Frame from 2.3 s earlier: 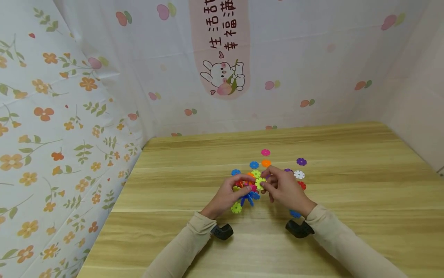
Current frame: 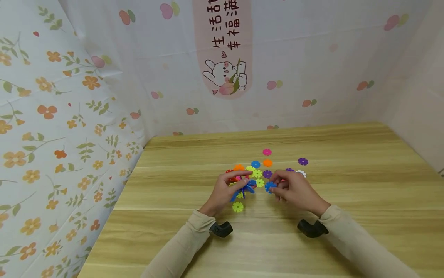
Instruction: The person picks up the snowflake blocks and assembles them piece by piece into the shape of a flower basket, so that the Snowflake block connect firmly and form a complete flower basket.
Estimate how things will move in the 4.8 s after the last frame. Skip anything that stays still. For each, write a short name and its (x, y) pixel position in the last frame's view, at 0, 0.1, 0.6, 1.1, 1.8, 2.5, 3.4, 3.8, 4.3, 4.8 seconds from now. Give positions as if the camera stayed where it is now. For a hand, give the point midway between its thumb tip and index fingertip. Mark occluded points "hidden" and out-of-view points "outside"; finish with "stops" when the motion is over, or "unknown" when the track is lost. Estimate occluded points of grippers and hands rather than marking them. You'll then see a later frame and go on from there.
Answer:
multicolored snowflake block assembly: (242, 184) (243, 184) (244, 184) (247, 185) (251, 191) (248, 198) stops
blue snowflake block: (271, 187) (267, 182) (262, 182) (262, 183) (263, 181) (256, 183) (253, 179) (254, 179) (253, 180) hidden
blue snowflake block: hidden hidden hidden (305, 200) hidden hidden (299, 200) (271, 183) (266, 185) (263, 186)
left hand: (253, 177) (254, 178) (257, 180) (259, 181) (258, 185) (261, 192) (259, 188) (260, 188) stops
right hand: (273, 190) (269, 185) (264, 183) (263, 184) (265, 181) (275, 180) (297, 202) (276, 185) (268, 185) (265, 186)

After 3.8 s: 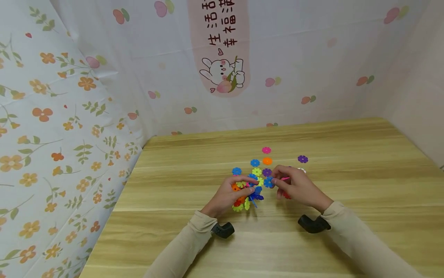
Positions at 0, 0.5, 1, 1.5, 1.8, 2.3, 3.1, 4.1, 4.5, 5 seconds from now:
blue snowflake block: (269, 182) (265, 184) (262, 185) (262, 184) (262, 182) (257, 179) (257, 177) (258, 177) (258, 175) (243, 174)
red snowflake block: (287, 194) (287, 194) (287, 194) (287, 194) (287, 194) (290, 193) (288, 191) (270, 185) (268, 185) (253, 178)
right hand: (274, 183) (267, 183) (264, 184) (264, 183) (267, 177) (291, 197) (289, 197) (271, 185) (266, 185) (296, 175)

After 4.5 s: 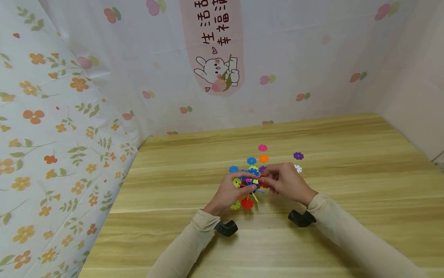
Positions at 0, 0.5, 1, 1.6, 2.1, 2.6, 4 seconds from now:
blue snowflake block: (254, 173) (239, 172) (241, 172) (241, 170) (241, 169) (240, 169) hidden
red snowflake block: (264, 182) (249, 176) (251, 174) (251, 173) (251, 170) (252, 171) (249, 176)
white snowflake block: (297, 168) (296, 169) (295, 171) (273, 176) (260, 180) stops
left hand: (261, 183) (249, 184) (250, 182) (253, 180) (254, 178) (255, 180) (258, 187)
right hand: (263, 183) (291, 172) (298, 172) (275, 176) (262, 179) (261, 182) (297, 183)

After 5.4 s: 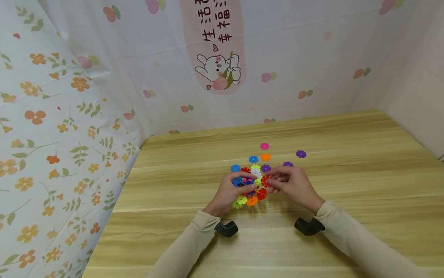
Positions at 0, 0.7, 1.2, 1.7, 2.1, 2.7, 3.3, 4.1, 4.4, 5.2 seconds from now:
multicolored snowflake block assembly: (250, 187) (251, 185) (250, 182) (252, 178) (252, 175) (257, 173) (251, 182) (253, 186) stops
red snowflake block: (246, 171) (247, 171) (243, 167) (243, 165) (242, 163) (250, 173) (247, 192) (250, 197) stops
white snowflake block: (256, 174) (258, 173) (254, 168) (253, 167) (252, 161) (262, 170) (259, 191) (261, 197) stops
red snowflake block: (266, 181) (266, 181) (261, 176) (264, 170) (262, 166) hidden hidden hidden hidden hidden
pink snowflake block: (290, 174) (290, 174) (290, 174) (290, 174) (290, 174) (290, 174) (290, 174) (290, 174) (301, 179) (305, 183)
left hand: (259, 183) (262, 182) (256, 179) (253, 173) (255, 173) (248, 167) (250, 166) (254, 177) stops
right hand: (269, 181) (267, 182) (275, 170) (277, 176) (266, 175) (266, 176) (267, 187) (291, 168) (292, 169) (289, 172)

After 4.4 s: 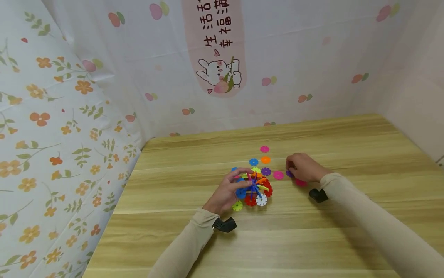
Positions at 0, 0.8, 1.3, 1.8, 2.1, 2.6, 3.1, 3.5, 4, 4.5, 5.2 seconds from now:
white snowflake block: (262, 200) (262, 199) (261, 196) (259, 191) (259, 191) (260, 191) (263, 191) (261, 192) (254, 195) (255, 199) (259, 202)
purple snowflake block: (290, 173) (285, 175) (278, 175) (267, 173) (266, 178) (266, 178) (267, 178) (265, 181) (258, 181) (261, 185) (266, 189)
pink snowflake block: (300, 181) (305, 186) (305, 186) (305, 186) (305, 186) (305, 186) (305, 186) (305, 186) (303, 184) (285, 182) (267, 177)
right hand: (292, 172) (288, 175) (282, 175) (272, 174) (270, 178) (269, 176) (269, 176) (268, 178) (305, 187) (287, 182) (268, 177)

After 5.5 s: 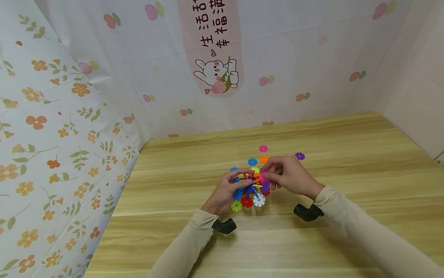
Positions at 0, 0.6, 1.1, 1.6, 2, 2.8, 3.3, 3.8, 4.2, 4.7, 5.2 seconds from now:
multicolored snowflake block assembly: (250, 189) (251, 179) (243, 184) (246, 187) (248, 187) (250, 190) (246, 195) (247, 198) (246, 197) (248, 197) (250, 196)
red snowflake block: (247, 201) (243, 191) hidden hidden hidden hidden hidden hidden hidden hidden hidden
white snowflake block: (259, 200) (254, 191) (239, 196) (240, 199) (241, 197) (242, 201) (235, 203) (234, 205) (232, 204) (234, 204) (237, 204)
purple snowflake block: (266, 187) (265, 183) (250, 189) (250, 192) (252, 192) (256, 199) (247, 203) (245, 206) (242, 204) (245, 206) (248, 208)
pink snowflake block: (264, 177) (264, 171) (256, 180) (257, 183) (260, 183) (264, 189) (257, 197) (256, 201) (253, 199) (257, 201) (260, 204)
pink snowflake block: (273, 175) (273, 175) (273, 175) (271, 173) (262, 172) (260, 181) (259, 186) (260, 190) (258, 189) (262, 190) (264, 193)
orange snowflake block: (264, 159) (264, 159) (264, 159) (264, 159) (264, 159) (264, 159) (264, 159) (266, 160) (260, 171) (259, 179) (258, 183)
left hand: (256, 177) (247, 166) (245, 173) (248, 175) (250, 174) (255, 178) (251, 181) (252, 183) (250, 180) (254, 180) (254, 177)
right hand: (265, 176) (266, 168) (273, 172) (274, 174) (264, 171) (263, 180) (270, 156) (268, 161) (261, 169) (261, 178) (261, 181)

